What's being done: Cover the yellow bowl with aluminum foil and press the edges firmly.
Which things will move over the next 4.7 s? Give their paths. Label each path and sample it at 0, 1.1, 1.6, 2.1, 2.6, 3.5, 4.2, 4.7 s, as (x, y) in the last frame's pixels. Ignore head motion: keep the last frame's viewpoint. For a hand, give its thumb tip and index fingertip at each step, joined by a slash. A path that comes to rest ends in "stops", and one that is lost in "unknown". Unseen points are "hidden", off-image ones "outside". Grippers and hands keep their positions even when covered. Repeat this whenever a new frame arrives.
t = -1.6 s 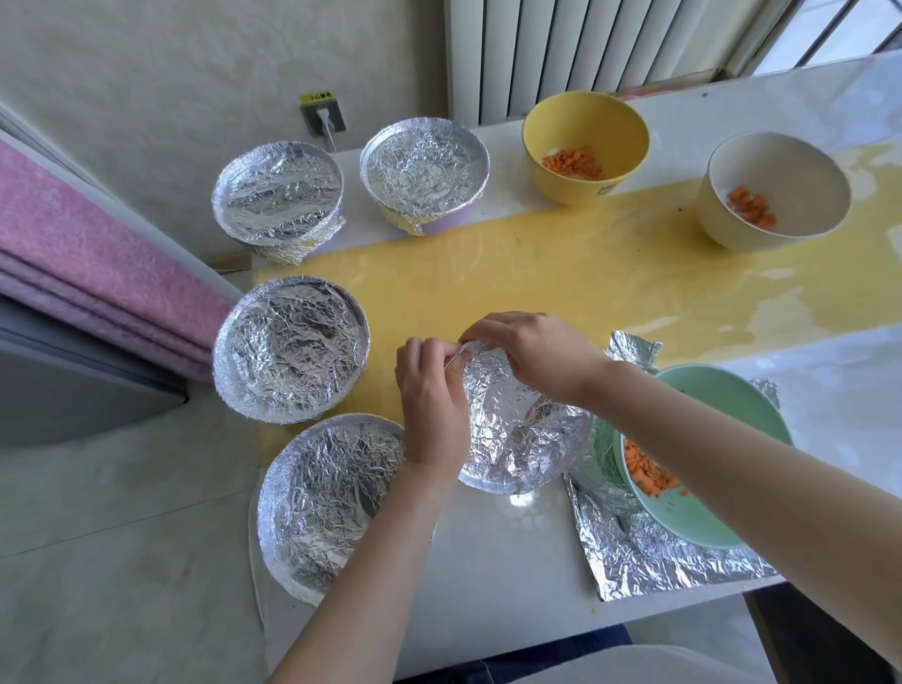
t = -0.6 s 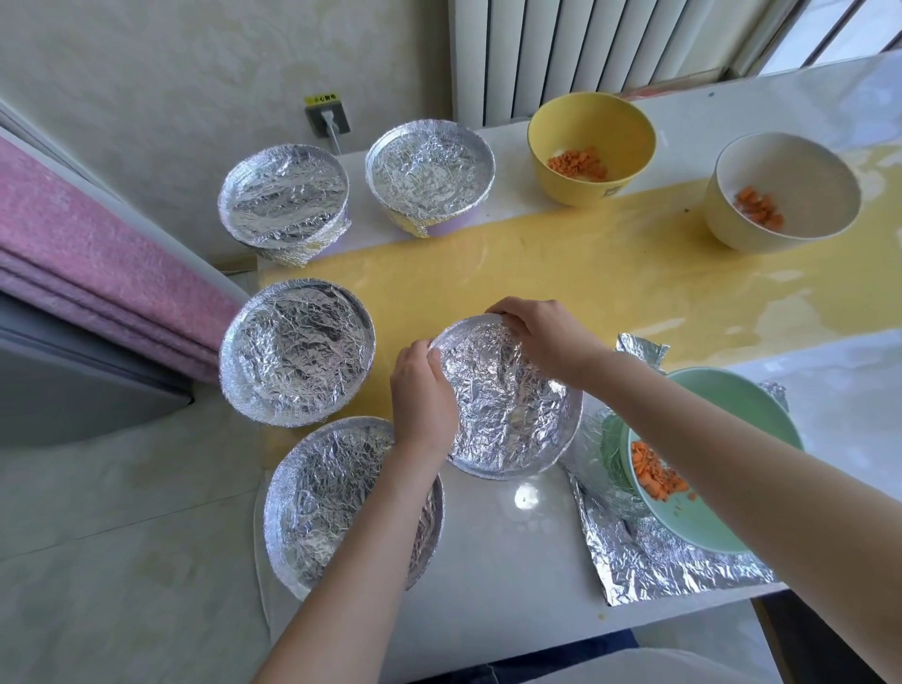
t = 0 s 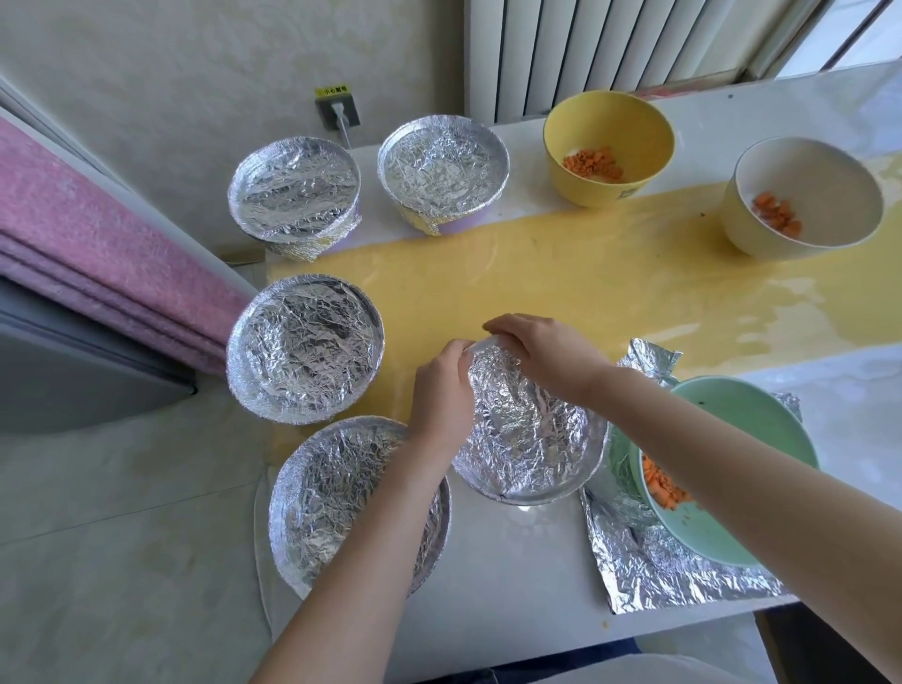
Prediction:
foil-covered bowl: (527, 420) (524, 400) (524, 405) (528, 412) (530, 417) (532, 424) (510, 393) (510, 394)
left hand: (464, 346)/(471, 341) (448, 365)/(449, 329) (460, 337)/(468, 338) (464, 340)/(470, 336) (470, 340)/(476, 330) (468, 353)/(475, 336) (475, 338)/(488, 319) (482, 337)/(490, 320)
right hand: (498, 329)/(482, 323) (524, 316)/(516, 302) (527, 315)/(519, 318) (505, 323)/(496, 323) (504, 324)/(494, 327) (520, 333)/(507, 334) (522, 324)/(505, 306) (544, 334)/(504, 312)

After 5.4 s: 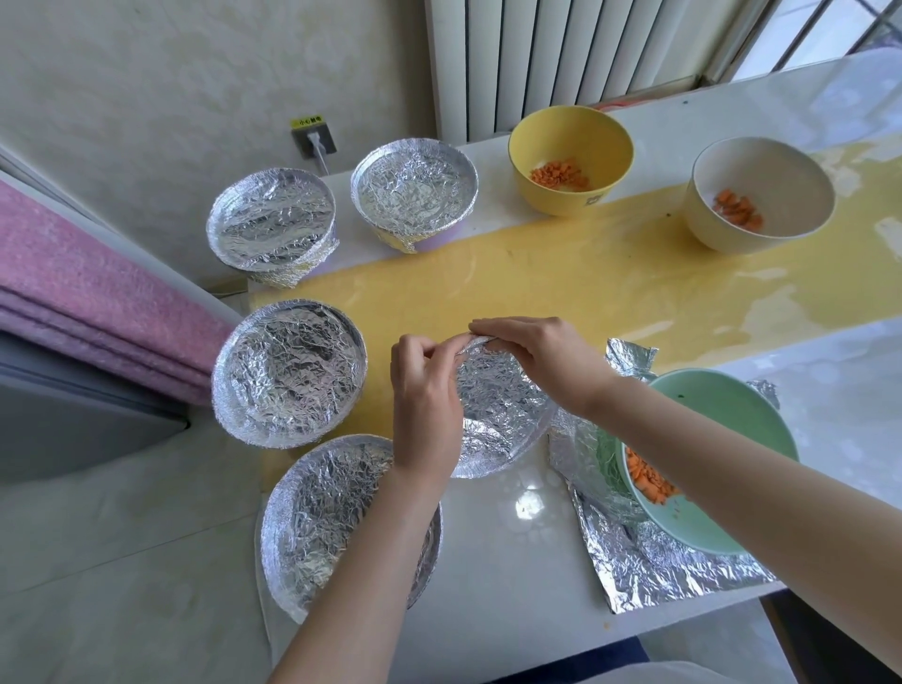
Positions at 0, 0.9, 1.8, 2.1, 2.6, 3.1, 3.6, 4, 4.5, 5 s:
foil-covered bowl: (488, 406) (499, 407) (509, 422) (511, 425) (510, 419) (510, 421) (513, 426) (506, 424) (508, 433) (509, 433)
left hand: (450, 359)/(462, 331) (426, 362)/(426, 341) (434, 374)/(438, 353) (437, 376)/(440, 362) (467, 358)/(450, 342) (439, 355)/(447, 350) (442, 370)/(439, 323) (443, 357)/(448, 340) (440, 371)/(454, 353) (443, 373)/(452, 355)
right hand: (489, 343)/(470, 324) (517, 323)/(499, 318) (495, 338)/(479, 337) (490, 342)/(484, 352) (497, 330)/(485, 329) (488, 334)/(476, 335) (482, 340)/(476, 348) (496, 336)/(485, 337) (512, 350)/(483, 345) (502, 353)/(480, 354)

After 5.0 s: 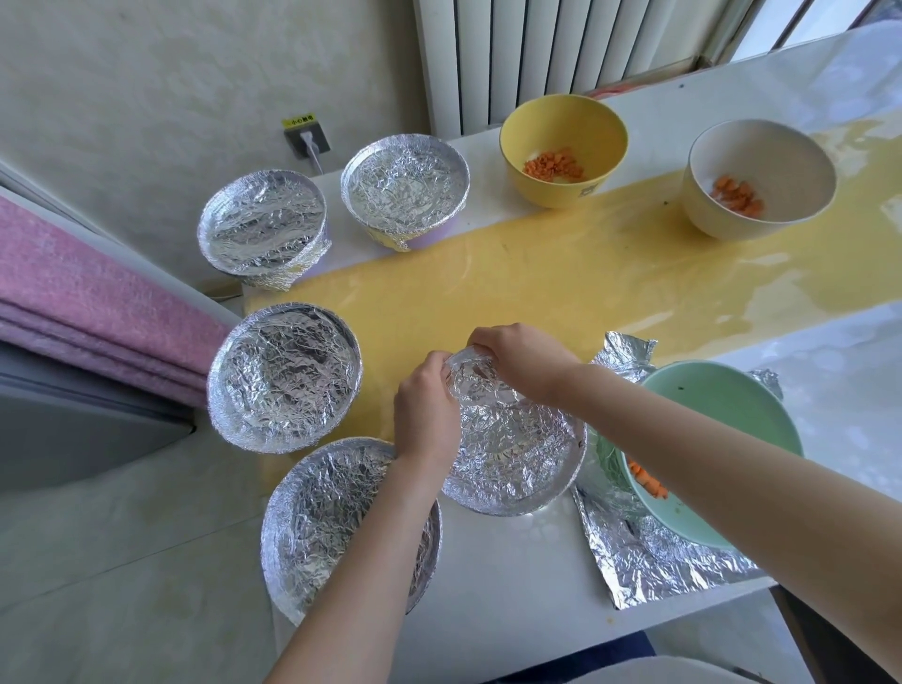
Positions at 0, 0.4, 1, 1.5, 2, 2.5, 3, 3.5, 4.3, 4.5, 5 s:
foil-covered bowl: (507, 432) (513, 436) (513, 442) (514, 441) (515, 434) (515, 434) (515, 431) (465, 349) (443, 303) stops
left hand: (438, 373)/(448, 354) (440, 369)/(446, 356) (443, 383)/(454, 363) (438, 388)/(453, 347) (450, 370)/(447, 348) (446, 370)/(453, 374) (444, 370)/(450, 367) (382, 332)/(386, 328) (406, 321)/(392, 274) (461, 339)/(474, 300) (577, 403)/(553, 373)
right hand: (498, 350)/(476, 352) (499, 346)/(488, 350) (510, 349)/(496, 347) (512, 349)/(498, 346) (533, 348)/(513, 340) (504, 343)/(489, 342) (516, 341)/(507, 343) (532, 307)/(530, 288) (546, 310)/(537, 289) (592, 325)/(589, 302) (731, 367)/(722, 348)

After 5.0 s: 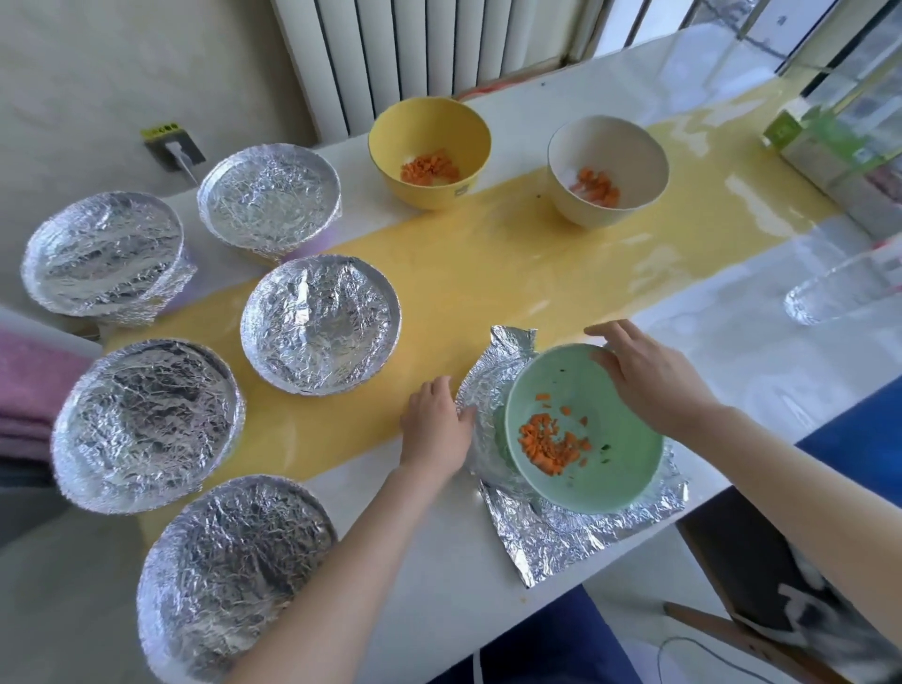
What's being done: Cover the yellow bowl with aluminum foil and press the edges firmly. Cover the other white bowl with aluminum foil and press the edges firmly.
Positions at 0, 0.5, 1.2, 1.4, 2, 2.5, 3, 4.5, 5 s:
green bowl with diced carrots: (585, 427) (594, 425) (606, 452) stops
yellow bowl with diced carrots: (430, 151) (430, 151) (430, 151) (430, 151) (430, 151) (429, 147) (423, 162) (482, 297) hidden
crinkled aluminum foil sheet: (496, 412) (512, 385) (509, 278) (527, 271) (529, 225) (562, 179) (570, 194) (546, 173) (480, 275)
left hand: (471, 399)/(448, 373) (483, 359)/(478, 363) (413, 263)/(404, 266) (428, 248)/(418, 250) (415, 192)/(405, 182) (435, 206)/(437, 171) (419, 212)/(435, 204) (422, 251)/(443, 260) (406, 275)/(413, 299)
right hand: (594, 347)/(589, 330) (602, 334)/(591, 337) (599, 362)/(590, 364) (599, 294)/(597, 262) (569, 180)/(600, 191) (602, 142)/(627, 146) (613, 153)/(631, 163) (584, 98)/(624, 124) (525, 239)/(535, 250)

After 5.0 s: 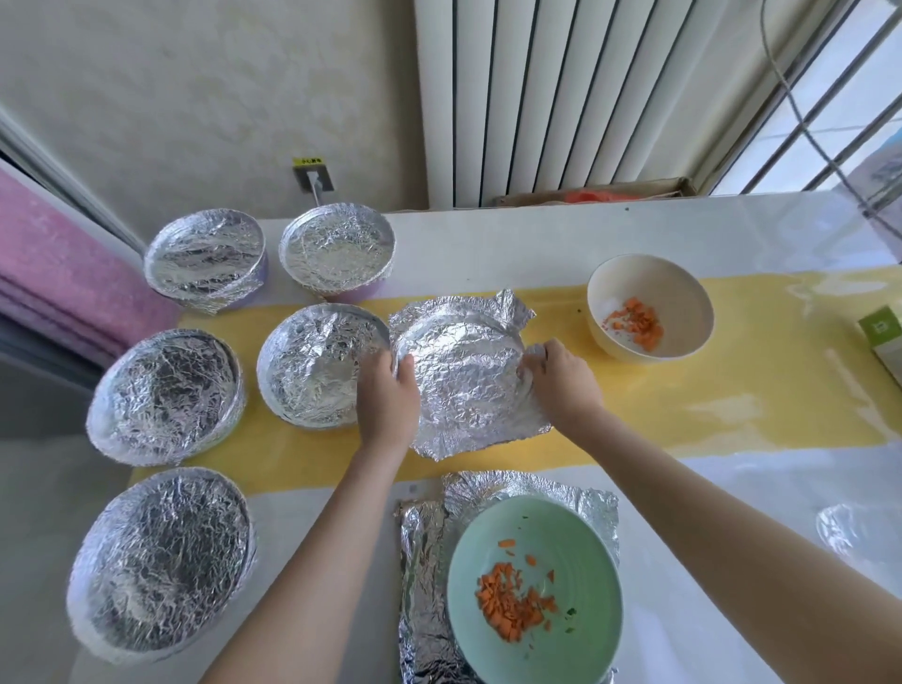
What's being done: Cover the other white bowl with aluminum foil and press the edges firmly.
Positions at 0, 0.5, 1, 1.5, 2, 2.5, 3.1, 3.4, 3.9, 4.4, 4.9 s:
crinkled aluminum foil sheet: (465, 374) (468, 374) (473, 369) (505, 373) (513, 377) (505, 405) (503, 383) (500, 381) (500, 371) (491, 281) (497, 369)
left hand: (404, 350)/(402, 373) (406, 353)/(396, 355) (409, 342)/(402, 343) (452, 350)/(446, 355) (451, 329)/(453, 346) (466, 338)/(452, 354) (442, 327)/(435, 340) (429, 324)/(422, 325) (424, 312)/(426, 325) (410, 267)/(409, 279) (443, 372)/(402, 332)
right hand: (531, 353)/(539, 365) (535, 352)/(537, 357) (543, 356)/(535, 354) (577, 346)/(568, 342) (547, 347)/(587, 335) (541, 341)/(562, 363) (545, 326)/(567, 353) (547, 323)/(566, 354) (554, 314)/(577, 347) (579, 316)/(567, 271) (549, 349)/(555, 361)

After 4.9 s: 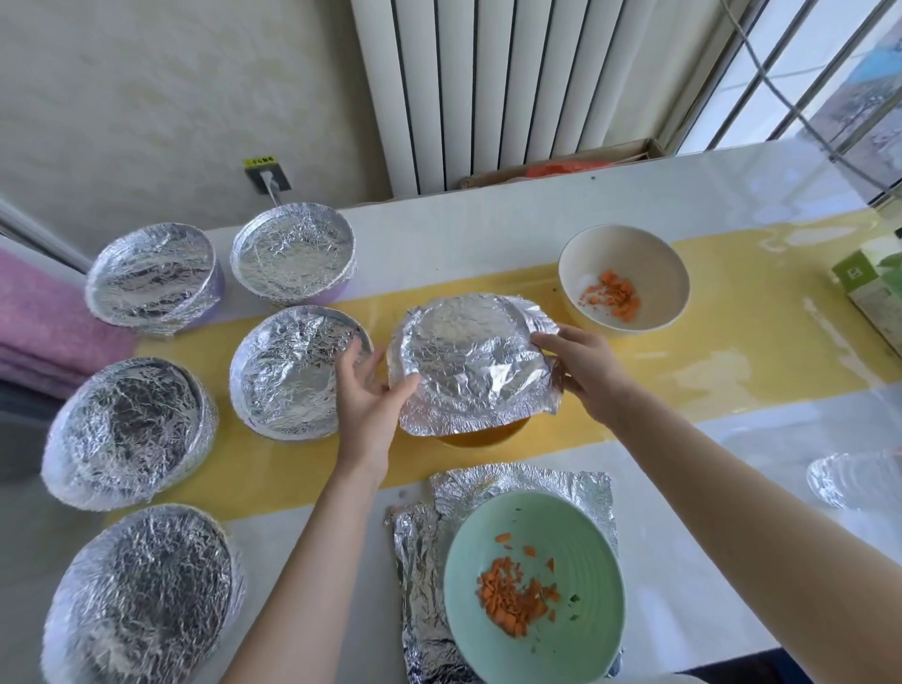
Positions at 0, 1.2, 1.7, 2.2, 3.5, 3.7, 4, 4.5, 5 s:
crinkled aluminum foil sheet: (474, 362) (462, 338) (474, 363) (474, 357) (472, 398) (470, 394) (468, 386) (477, 379) (476, 376)
left hand: (417, 372)/(369, 335) (423, 353)/(402, 375) (406, 352)/(404, 372) (404, 354)/(401, 381) (405, 359)/(398, 383) (392, 355)/(384, 359) (390, 360)/(383, 361) (400, 347)/(400, 359) (395, 346)/(409, 369)
right hand: (525, 336)/(533, 347) (547, 317)/(571, 311) (521, 322)/(557, 345) (516, 327)/(552, 340) (521, 341)/(548, 370) (526, 339)/(548, 360) (539, 334)/(545, 349) (548, 331)/(555, 350) (552, 330)/(553, 359)

